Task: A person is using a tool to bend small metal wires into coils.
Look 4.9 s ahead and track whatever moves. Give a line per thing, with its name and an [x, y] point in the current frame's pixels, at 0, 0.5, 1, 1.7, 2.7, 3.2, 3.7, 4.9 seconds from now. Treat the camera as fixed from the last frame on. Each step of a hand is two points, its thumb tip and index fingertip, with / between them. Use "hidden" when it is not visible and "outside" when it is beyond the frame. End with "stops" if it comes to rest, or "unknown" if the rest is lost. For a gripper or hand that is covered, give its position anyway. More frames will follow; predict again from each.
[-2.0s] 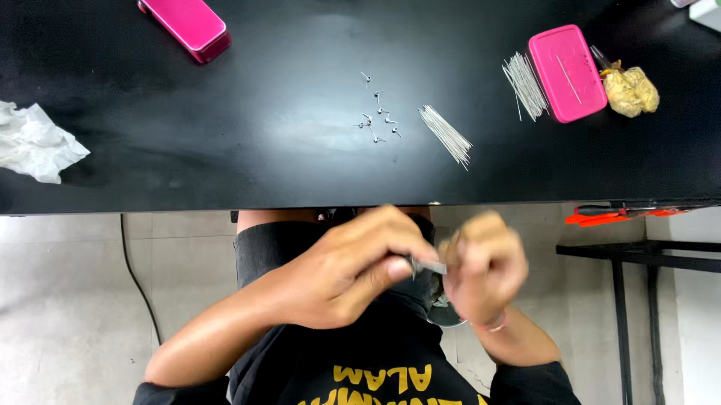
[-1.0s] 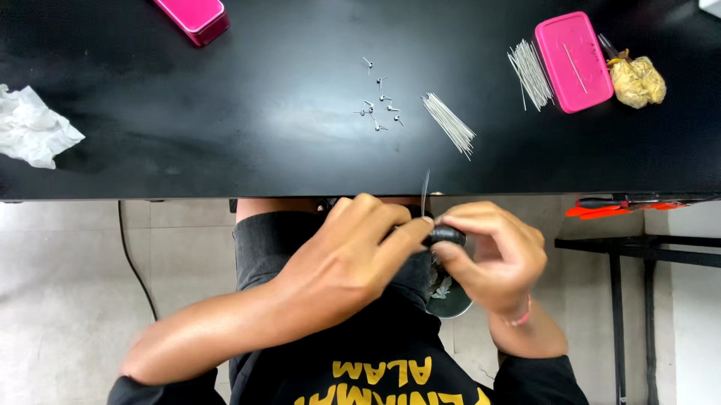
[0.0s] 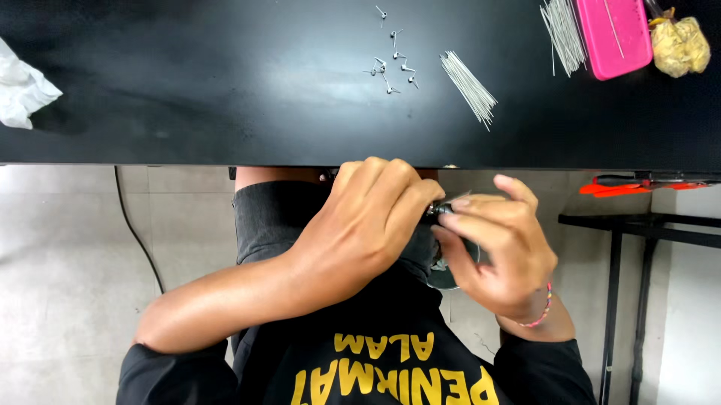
black winding handle: [443, 211] [447, 242] [452, 223] [456, 236] [452, 239] [449, 238] [443, 222] [486, 206]
thin metal wire: [457, 198] hidden hidden hidden hidden hidden hidden [418, 204]
left hand: [420, 200]/[432, 196] [420, 200]/[419, 222] [414, 202]/[429, 203] [412, 201]/[421, 210] [459, 227]/[443, 205] [452, 223]/[422, 228] [426, 210]/[404, 221] [408, 223]/[409, 174]
right hand: [443, 221]/[448, 220] [467, 216]/[442, 199] [457, 235]/[453, 194] [456, 243]/[442, 197] [473, 215]/[442, 188] [469, 232]/[420, 177] [459, 214]/[475, 173] [477, 199]/[500, 176]

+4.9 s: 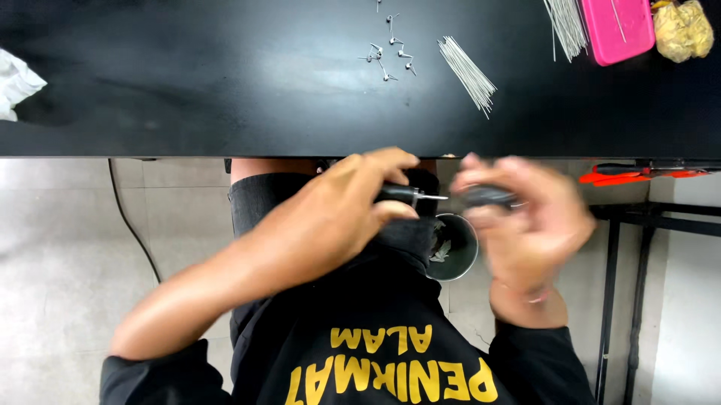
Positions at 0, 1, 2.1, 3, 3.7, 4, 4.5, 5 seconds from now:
black-handled coiling tool with metal pin: [402, 195] hidden [427, 253] [425, 206] [412, 197] [406, 194] [401, 195] [397, 197]
black winding handle: [488, 197] [486, 154] hidden [492, 206] [465, 208] [455, 209] [453, 215] [453, 224]
thin metal wire: hidden hidden [458, 256] [463, 169] [445, 158] [447, 249] [459, 187] hidden
left hand: [408, 215]/[409, 164] [419, 113]/[419, 56] [401, 237]/[398, 231] [427, 219]/[447, 191] [423, 217]/[444, 192] [436, 196]/[440, 189] [426, 203]/[433, 197] [418, 201]/[408, 227]
right hand: [478, 189]/[502, 165] [466, 129]/[462, 151] [489, 270]/[480, 260] [501, 216]/[501, 187] [450, 219]/[466, 193] [446, 162]/[455, 230] [456, 231]/[465, 218] [478, 193]/[453, 165]

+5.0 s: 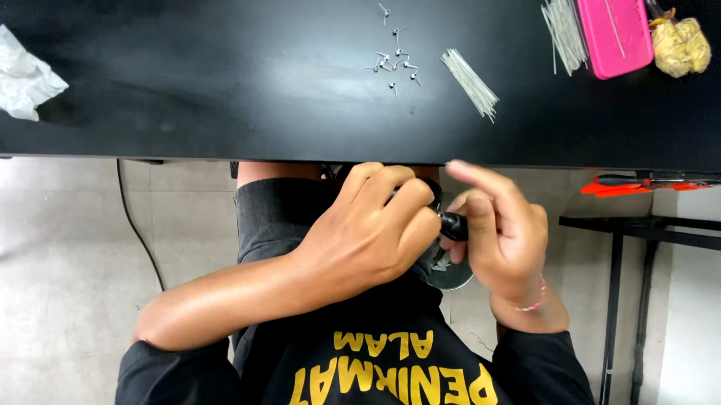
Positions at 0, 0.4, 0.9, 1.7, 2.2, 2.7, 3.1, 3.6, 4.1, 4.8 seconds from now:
black-handled coiling tool with metal pin: [399, 198] [395, 199] [393, 198] [391, 197] [390, 198] [389, 199] [387, 193] [383, 190] [388, 185] [395, 179]
black winding handle: [453, 226] [463, 233] [450, 225] [461, 234] [445, 220] [451, 241] [453, 231] [446, 224] [450, 229] [519, 159]
left hand: [419, 202]/[410, 227] [428, 200]/[427, 211] [423, 204]/[431, 203] [421, 201]/[426, 205] [417, 197]/[430, 199] [460, 226]/[428, 214] [452, 221]/[436, 215] [447, 214]/[402, 226] [426, 205]/[449, 194] [405, 194]/[392, 170]
right hand: [478, 196]/[453, 169] [449, 230]/[441, 195] [440, 227]/[450, 219] [445, 224]/[445, 186] [441, 224]/[448, 229] [473, 218]/[448, 195] [476, 228]/[424, 173] [468, 212]/[470, 167] [467, 218]/[444, 164] [515, 168]/[536, 151]

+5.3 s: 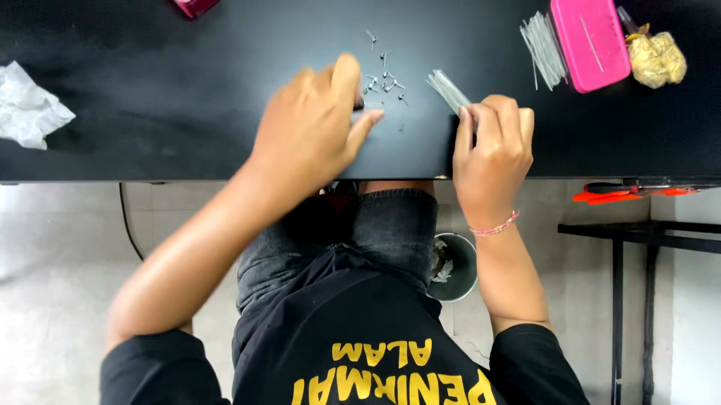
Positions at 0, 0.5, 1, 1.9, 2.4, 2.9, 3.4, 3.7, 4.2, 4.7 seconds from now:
black-handled coiling tool with metal pin: [358, 104] [398, 141] [405, 261] [405, 222] [410, 226] [399, 217] [387, 208] [386, 208] stops
black winding handle: [473, 130] [474, 218] [473, 213] [470, 205] [469, 230] [449, 223] [459, 235] [447, 228] [446, 235] [441, 244]
thin metal wire: hidden [429, 187] [438, 260] [441, 193] [441, 189] [431, 176] [443, 257] [448, 202] hidden hidden
left hand: [378, 117]/[346, 99] [400, 171]/[406, 175] [386, 247]/[387, 238] [398, 228]/[423, 208] [420, 236]/[430, 213] [422, 233]/[433, 208] [418, 210]/[430, 211] [416, 213]/[426, 208] [410, 208]/[400, 236] [416, 215]/[424, 219]
right hand: [471, 107]/[470, 117] [451, 200]/[449, 193] [469, 259]/[462, 254] [490, 186]/[475, 197] [470, 230]/[464, 225] [430, 237]/[458, 209] [508, 256]/[420, 206] [436, 241]/[450, 221] [466, 209]/[439, 177] [453, 236]/[419, 187]

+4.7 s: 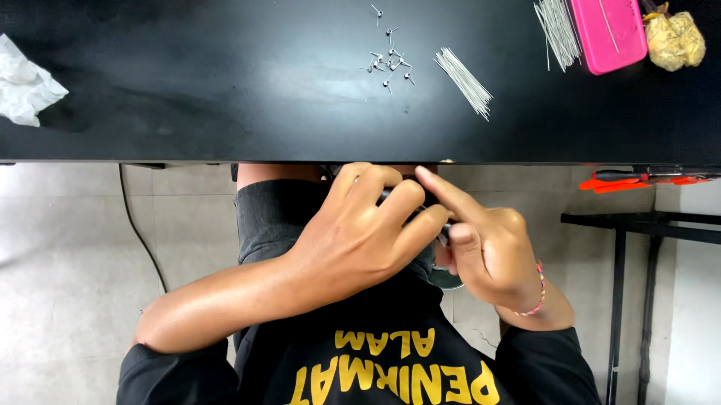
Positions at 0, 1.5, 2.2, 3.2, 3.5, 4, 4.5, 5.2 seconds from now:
black-handled coiling tool with metal pin: [386, 197] hidden [379, 195] [383, 195] [389, 196] [397, 196] [402, 171] [410, 127]
black winding handle: [447, 233] [444, 227] [451, 233] [449, 236] [456, 226] [490, 193] [487, 115] [486, 210]
left hand: [423, 202]/[431, 206] [410, 201]/[420, 206] [405, 194]/[412, 211] [449, 211]/[433, 205] [435, 218]/[444, 200] [404, 215]/[401, 158] [387, 104]/[341, 52] [412, 168]/[415, 155]
right hand: [460, 224]/[425, 174] [435, 232]/[450, 220] [436, 230]/[434, 190] [471, 214]/[440, 182] [480, 203]/[436, 160] [496, 195]/[463, 185] [479, 96]/[479, 102] [455, 194]/[461, 190]

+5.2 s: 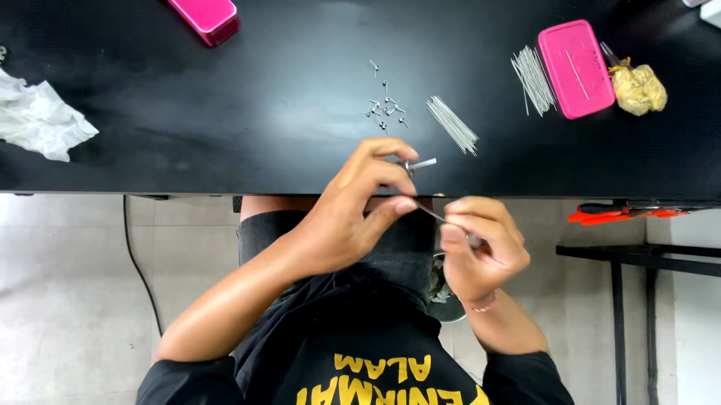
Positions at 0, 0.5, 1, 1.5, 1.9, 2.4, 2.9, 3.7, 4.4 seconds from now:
black-handled coiling tool with metal pin: [406, 168] [415, 283] [420, 270] [415, 235] [415, 239] hidden hidden [391, 227] hidden
black winding handle: [474, 240] [475, 237] [475, 234] [476, 231] [469, 243] [448, 244] [444, 238] [447, 265] [434, 244]
thin metal wire: [430, 213] [442, 284] [440, 278] [446, 203] [443, 206] [431, 279] [428, 266] hidden hidden
left hand: [407, 202]/[410, 191] [400, 266]/[398, 260] [413, 275]/[435, 264] [422, 249]/[431, 223] [425, 251]/[430, 231] [411, 232]/[415, 243] [407, 220]/[424, 217] [418, 230]/[430, 235] [409, 229]/[424, 223]
right hand: [445, 225]/[452, 222] [464, 286]/[461, 279] [462, 289]/[460, 281] [482, 240]/[475, 224] [464, 244]/[467, 236] [450, 211]/[471, 258] [438, 242]/[451, 245] [461, 249]/[434, 218] [433, 258]/[449, 256]

